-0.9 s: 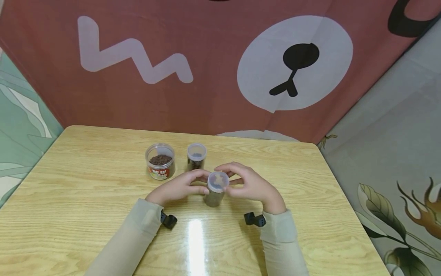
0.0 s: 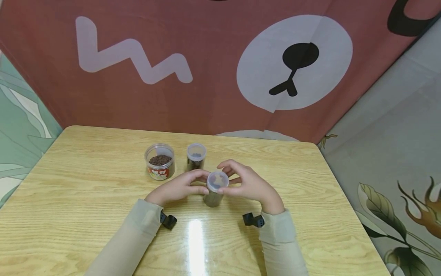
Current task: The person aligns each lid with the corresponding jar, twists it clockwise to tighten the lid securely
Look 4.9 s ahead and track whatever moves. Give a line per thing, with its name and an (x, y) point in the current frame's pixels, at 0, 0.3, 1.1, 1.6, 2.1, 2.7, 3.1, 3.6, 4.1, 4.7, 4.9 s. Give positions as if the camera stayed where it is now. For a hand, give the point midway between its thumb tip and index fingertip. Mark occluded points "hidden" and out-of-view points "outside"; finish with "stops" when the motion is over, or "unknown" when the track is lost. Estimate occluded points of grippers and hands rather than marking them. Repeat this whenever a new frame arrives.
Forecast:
tall clear spice jar with translucent lid: (216, 188) (216, 188) (216, 188) (216, 188) (216, 188) (216, 188) (216, 188) (216, 188) (217, 187) (222, 182) (225, 180)
left hand: (214, 185) (214, 185) (214, 185) (214, 185) (214, 185) (213, 185) (214, 184) (213, 184) (215, 184) (220, 180) (222, 177)

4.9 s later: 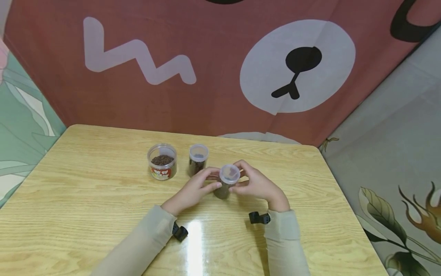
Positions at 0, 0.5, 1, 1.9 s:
tall clear spice jar with translucent lid: (227, 181) (228, 177) (231, 172) (234, 164)
left hand: (224, 178) (226, 174) (226, 171) (229, 166)
right hand: (231, 181) (233, 177) (234, 171) (239, 166)

